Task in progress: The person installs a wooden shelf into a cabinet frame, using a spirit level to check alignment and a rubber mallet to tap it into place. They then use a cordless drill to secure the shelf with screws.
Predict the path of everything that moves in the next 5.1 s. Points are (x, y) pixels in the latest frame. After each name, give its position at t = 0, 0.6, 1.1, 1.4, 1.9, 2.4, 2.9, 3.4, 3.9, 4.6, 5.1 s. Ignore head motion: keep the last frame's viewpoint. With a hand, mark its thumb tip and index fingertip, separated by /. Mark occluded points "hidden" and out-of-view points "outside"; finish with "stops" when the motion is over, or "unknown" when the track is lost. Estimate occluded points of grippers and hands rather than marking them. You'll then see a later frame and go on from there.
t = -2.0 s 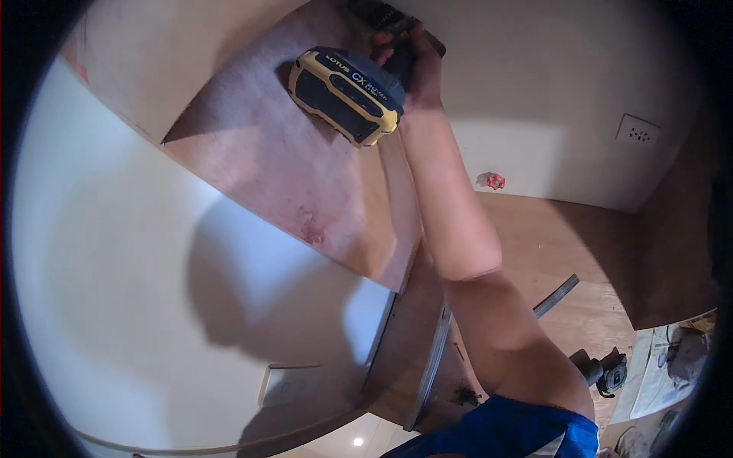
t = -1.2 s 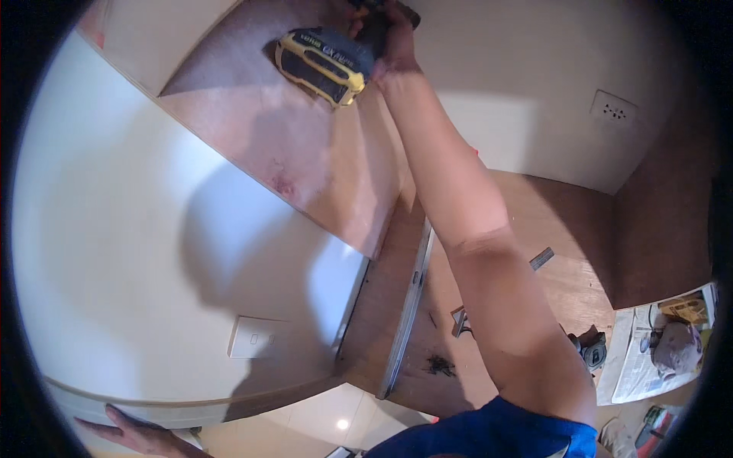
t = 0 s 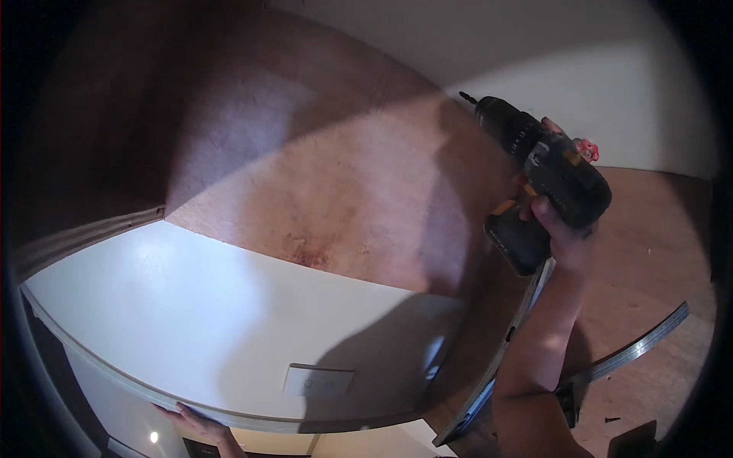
black and yellow cordless drill: (544, 183) (429, 137) (394, 106) (342, 69) (325, 67) (299, 63) (286, 47) (307, 50) (326, 53) (365, 74) (592, 348)
left hand: (175, 406)/(155, 401) (174, 409)/(156, 401) (173, 409)/(157, 402) (176, 410)/(157, 402) (175, 408)/(158, 402) (175, 409)/(159, 402) (175, 404)/(158, 400) (176, 402)/(160, 397) (177, 399)/(161, 398) (178, 399)/(160, 396) (299, 369)/(305, 308)
right hand: (531, 198)/(547, 133) (446, 69)/(410, 95) (396, 45)/(376, 64) (351, 0)/(340, 25) outside/(320, 23) outside/(306, 18) outside/(288, 2) outside/(305, 12) outside/(321, 19) (400, 15)/(358, 35) (641, 320)/(606, 309)

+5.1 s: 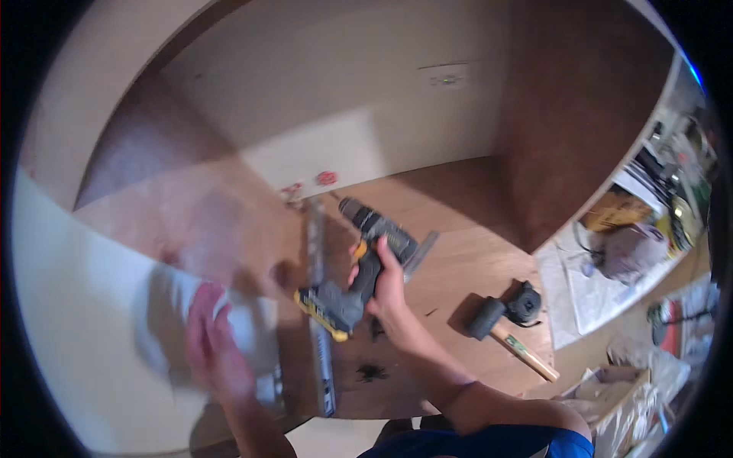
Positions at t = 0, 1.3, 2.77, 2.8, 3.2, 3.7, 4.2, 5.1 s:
black and yellow cordless drill: (366, 266) (442, 348) (433, 351) (431, 353) (435, 353) (430, 339) (432, 353) (432, 353)
left hand: (195, 322)/(182, 283) (157, 66)/(163, 52) outside outside outside (302, 1)/outside unknown
right hand: (386, 235)/(363, 243) (437, 364)/(477, 330) (417, 369)/(432, 335) (417, 368)/(429, 337) (419, 366)/(437, 331) (420, 358)/(429, 333) (480, 403)/(520, 330) unknown

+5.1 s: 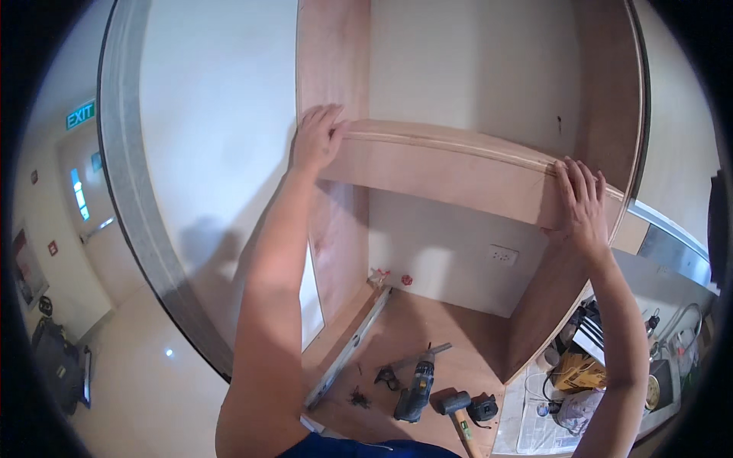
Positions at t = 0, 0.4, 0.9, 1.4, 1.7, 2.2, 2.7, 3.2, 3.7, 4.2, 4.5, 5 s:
left hand: (347, 122)/(340, 115) (339, 125)/(334, 129) (396, 151)/(380, 129) (362, 184)/(336, 139) (348, 181)/(336, 138) (349, 181)/(335, 140) (334, 176)/(315, 144) (356, 384)/(360, 380) (355, 395)/(358, 391) (348, 390)/(356, 385) (354, 395)/(361, 390) (355, 391)/(360, 391)
right hand: (557, 234)/(561, 162) (565, 219)/(563, 161) (577, 208)/(567, 162) (575, 220)/(567, 170) (583, 221)/(568, 171) (567, 221)/(562, 165) (527, 232)/(537, 178) outside (430, 438)/(436, 431) (411, 424)/(426, 412) (410, 422)/(432, 405) (406, 415)/(433, 396)

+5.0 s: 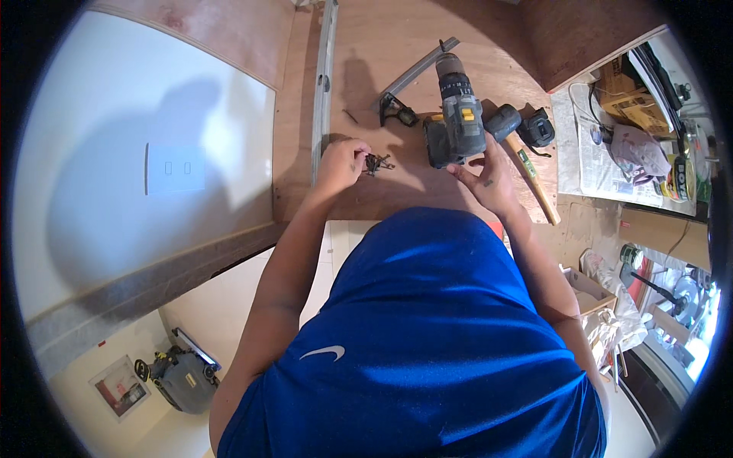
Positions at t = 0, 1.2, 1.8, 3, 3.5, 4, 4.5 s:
black and yellow cordless drill: (458, 117) (522, 139) (584, 149) hidden hidden hidden hidden
black screw: (368, 159) hidden (515, 111) (632, 124) (662, 96) (663, 95) hidden
left hand: (363, 153)/(368, 149) (433, 103)/(435, 104) (521, 61)/(526, 71) (644, 135)/(629, 132) (667, 102)/(659, 100) (669, 102)/(664, 95) unknown
right hand: (449, 167)/(471, 126) (517, 138)/(510, 132) (570, 151)/(576, 128) unknown

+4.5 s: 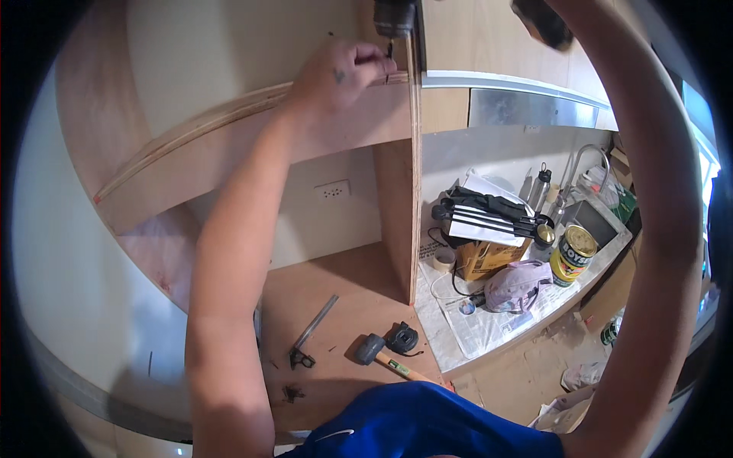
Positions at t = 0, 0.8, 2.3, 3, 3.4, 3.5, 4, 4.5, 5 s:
black and yellow cordless drill: (399, 11) outside outside outside outside stops

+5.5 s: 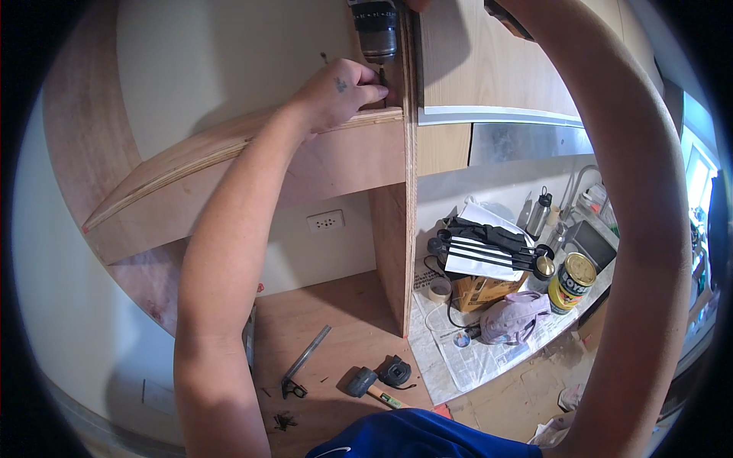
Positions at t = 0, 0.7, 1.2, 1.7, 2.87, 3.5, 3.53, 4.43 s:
black and yellow cordless drill: (376, 14) (376, 15) (378, 16) (381, 17) (378, 45) (379, 51) stops
left hand: (386, 93)/(384, 96) (387, 93)/(383, 96) (374, 74)/(367, 76) outside/(382, 22) outside/(381, 19) outside/(381, 24) outside/(381, 24) outside/(388, 35)
right hand: (424, 10)/outside (427, 11)/outside (427, 15)/outside (424, 14)/outside (419, 12)/outside (421, 18)/outside (421, 18)/outside (422, 33)/(422, 8)

